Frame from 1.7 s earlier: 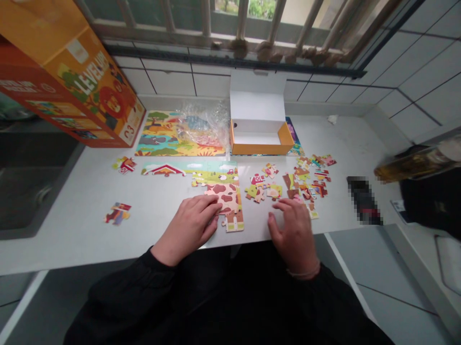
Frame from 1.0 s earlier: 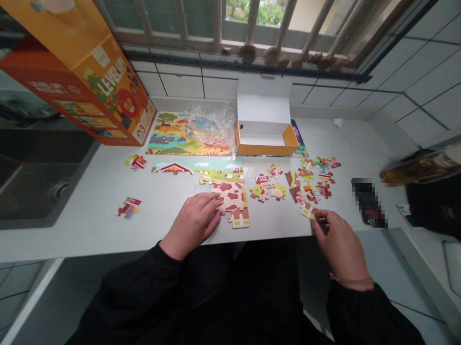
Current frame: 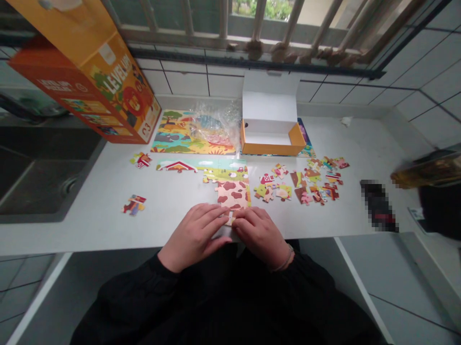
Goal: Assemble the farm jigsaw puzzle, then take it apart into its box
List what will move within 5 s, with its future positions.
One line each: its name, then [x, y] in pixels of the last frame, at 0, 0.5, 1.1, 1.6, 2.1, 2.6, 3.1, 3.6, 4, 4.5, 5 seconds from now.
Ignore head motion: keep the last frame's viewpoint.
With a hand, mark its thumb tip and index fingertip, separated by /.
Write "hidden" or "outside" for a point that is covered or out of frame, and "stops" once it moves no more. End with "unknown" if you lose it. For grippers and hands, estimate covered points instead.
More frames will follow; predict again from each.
green and cow-spotted puzzle piece: [263, 193] [263, 193] [263, 193] [263, 193] [263, 193] [261, 191] [261, 198] [255, 205] [245, 214] [222, 201] [215, 201]
left hand: [227, 237]/[232, 218] [227, 236]/[228, 229] [227, 232]/[232, 225] [227, 232]/[233, 224] [226, 224]/[231, 208] [231, 224]/[235, 207] [236, 224]/[240, 205] [234, 223]/[239, 208] [236, 224]/[244, 209] [216, 213]/[219, 205] [202, 209]/[208, 207]
right hand: [237, 228]/[234, 228] [241, 225]/[232, 216] [238, 227]/[229, 213] [244, 225]/[238, 213] [243, 226]/[237, 214] [263, 204]/[260, 194] [263, 208]/[268, 190] [259, 217]/[266, 194] [251, 226]/[251, 203] [251, 222]/[251, 197] [253, 218]/[248, 205]

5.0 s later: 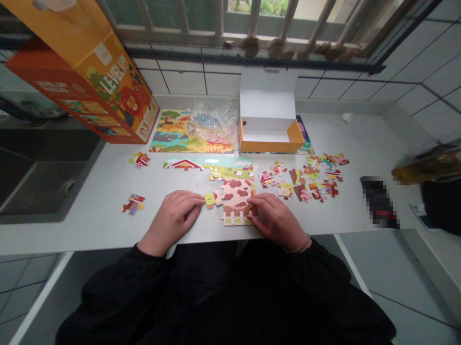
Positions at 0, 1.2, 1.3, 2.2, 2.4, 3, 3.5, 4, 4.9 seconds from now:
left hand: [199, 207]/[206, 205] [218, 212]/[226, 204] stops
right hand: [251, 216]/[246, 203] [251, 215]/[246, 205] [251, 216]/[246, 205] [257, 209]/[254, 202] [274, 196]/[279, 185] [272, 197]/[276, 184] [267, 198]/[270, 184] [267, 198]/[270, 186] [271, 197]/[273, 184]

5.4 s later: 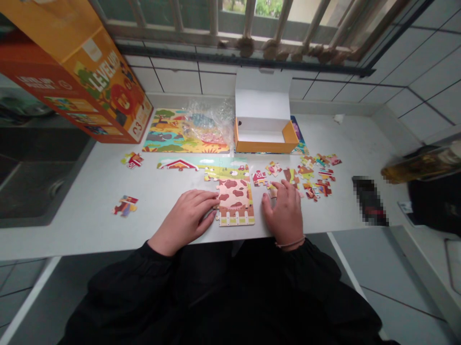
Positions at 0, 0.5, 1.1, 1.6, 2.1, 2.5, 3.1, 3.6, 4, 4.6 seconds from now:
cow face puzzle piece: [273, 169] [273, 169] [273, 169] [237, 185] [210, 186] stops
left hand: [214, 213]/[222, 205] [213, 213]/[222, 205] [210, 208]/[216, 200] [205, 203]/[209, 196] [204, 202]/[209, 194] [206, 202]/[210, 198] [206, 203]/[211, 196] [206, 203]/[211, 194] [206, 202]/[210, 195] [208, 204]/[216, 192]
right hand: [267, 196]/[273, 184] [267, 195]/[272, 185] [273, 172]/[278, 166] [241, 186]/[240, 180] [214, 192]/[213, 191] [214, 192]/[212, 193] [216, 192]/[211, 190] [216, 193]/[211, 191] [217, 192]/[210, 190] [221, 190]/[214, 190]

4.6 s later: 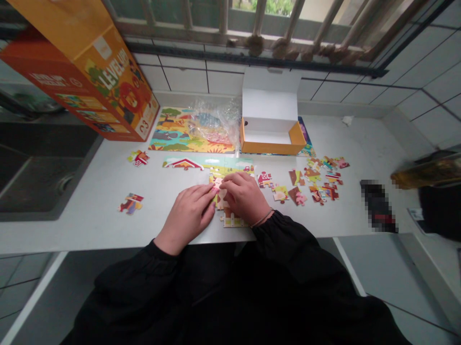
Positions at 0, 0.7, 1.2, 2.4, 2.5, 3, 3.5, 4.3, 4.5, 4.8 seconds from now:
red striped puzzle piece: [333, 178] [333, 178] [333, 178] [333, 178] [333, 178] [333, 178] [335, 176] [341, 179] stops
right hand: [227, 191]/[219, 189] [255, 179]/[248, 176] [334, 173]/[328, 170] [310, 169]/[308, 162] [328, 167]/[324, 160] [354, 173]/[341, 166] [347, 178]/[337, 175] [316, 182]/[311, 174] [302, 188]/[298, 178] [309, 180]/[313, 166]

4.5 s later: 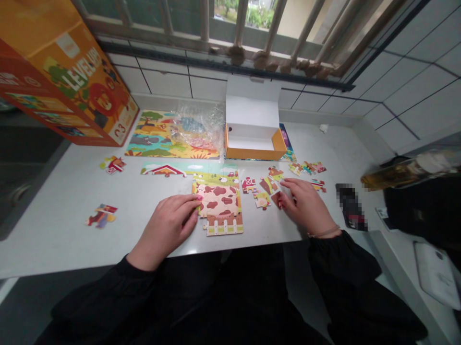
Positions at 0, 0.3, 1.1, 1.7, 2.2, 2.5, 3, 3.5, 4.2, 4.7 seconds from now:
pink pig and fence puzzle piece: [318, 168] [318, 168] [318, 168] [321, 169] [307, 185] [262, 222] [263, 221] [267, 225] [275, 223] [278, 223]
left hand: [196, 213]/[202, 206] [196, 214]/[203, 207] [196, 214]/[202, 207] [194, 213]/[200, 208] [185, 210]/[193, 201] [181, 208]/[189, 200] [180, 208]/[187, 202] [184, 207]/[188, 203] stops
right hand: [283, 194]/[280, 184] [290, 186]/[293, 172] [304, 180]/[305, 169] [317, 172]/[321, 173] [304, 188]/[310, 181] [272, 231]/[265, 227] [260, 230]/[267, 216] [274, 233]/[276, 213] [282, 229]/[271, 221] [303, 210]/[311, 203]

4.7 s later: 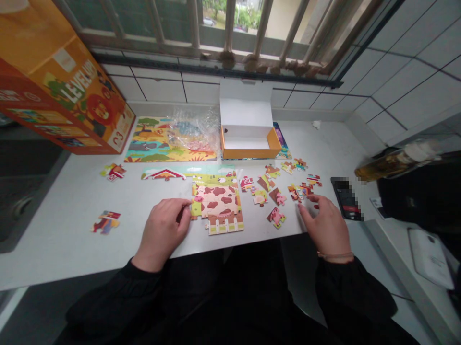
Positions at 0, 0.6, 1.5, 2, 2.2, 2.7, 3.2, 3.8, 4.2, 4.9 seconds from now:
green grass and fence puzzle piece: [288, 167] [288, 167] [288, 168] [222, 218] [198, 229] stops
left hand: [188, 209]/[190, 207] [188, 209]/[191, 208] [189, 211]/[193, 209] [189, 210]/[192, 208] [186, 213]/[190, 210] [192, 241]/[200, 234] [195, 243]/[203, 232] [181, 235]/[183, 231] [189, 240]/[194, 234] [190, 238]/[193, 238]
right hand: [300, 204]/[308, 197] [291, 205]/[291, 199] [287, 173]/[289, 159] [224, 223]/[217, 205] [204, 238]/[197, 214] [199, 240]/[196, 218] [213, 236]/[209, 224] [211, 240]/[203, 225] [211, 239]/[202, 223] [259, 204]/[267, 195]

